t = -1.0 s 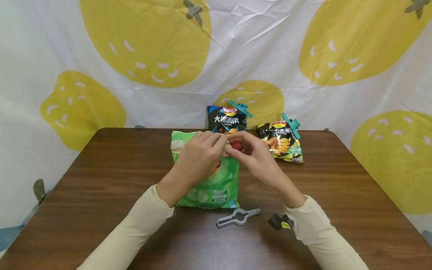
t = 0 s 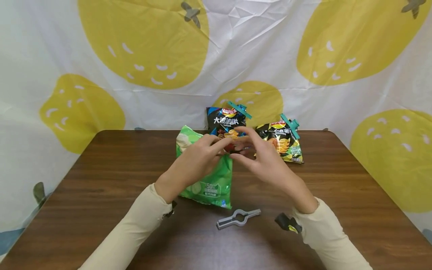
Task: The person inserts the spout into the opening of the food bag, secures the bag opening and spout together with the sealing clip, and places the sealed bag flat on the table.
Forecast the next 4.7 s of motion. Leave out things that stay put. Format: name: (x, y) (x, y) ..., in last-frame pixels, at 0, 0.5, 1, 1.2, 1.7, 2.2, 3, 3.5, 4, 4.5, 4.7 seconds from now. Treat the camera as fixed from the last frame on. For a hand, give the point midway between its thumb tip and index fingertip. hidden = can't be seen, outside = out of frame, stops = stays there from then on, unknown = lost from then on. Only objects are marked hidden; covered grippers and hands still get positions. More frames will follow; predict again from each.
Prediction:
gray sealing clip: (238, 218) (238, 218) (236, 214) (238, 213) (251, 166) (227, 153) (227, 151) (225, 152) (225, 154) stops
spout with red cap: (229, 148) (224, 142) (224, 141) (223, 141) (223, 140) (231, 147) (234, 146) (232, 149) (232, 153) (232, 156) (235, 159)
right hand: (233, 145) (242, 214) (244, 217) (245, 215) (251, 177) (231, 162) (231, 146) (230, 150) (233, 153) (229, 156) (227, 157)

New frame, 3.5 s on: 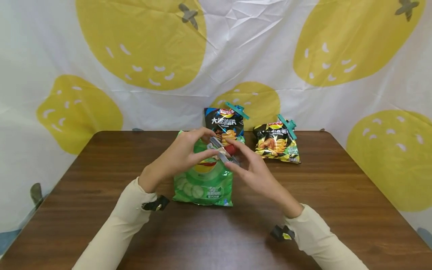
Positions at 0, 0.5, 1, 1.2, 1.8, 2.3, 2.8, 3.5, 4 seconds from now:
green chip bag: (204, 170) (202, 173) (200, 176) (201, 178) (201, 184) (202, 184) (200, 185) (194, 192) (170, 175)
gray sealing clip: (222, 152) (222, 155) (220, 155) (222, 156) (221, 159) (221, 158) (222, 160) (218, 164) (190, 146)
spout with red cap: (230, 149) (230, 153) (230, 156) (233, 160) (233, 162) (233, 162) (232, 162) (223, 161) (197, 145)
left hand: (220, 144) (222, 147) (223, 149) (226, 150) (225, 158) (225, 155) (188, 156) (183, 196) (162, 179)
right hand: (228, 150) (230, 153) (227, 157) (225, 157) (224, 161) (224, 160) (222, 164) (231, 178) (198, 177)

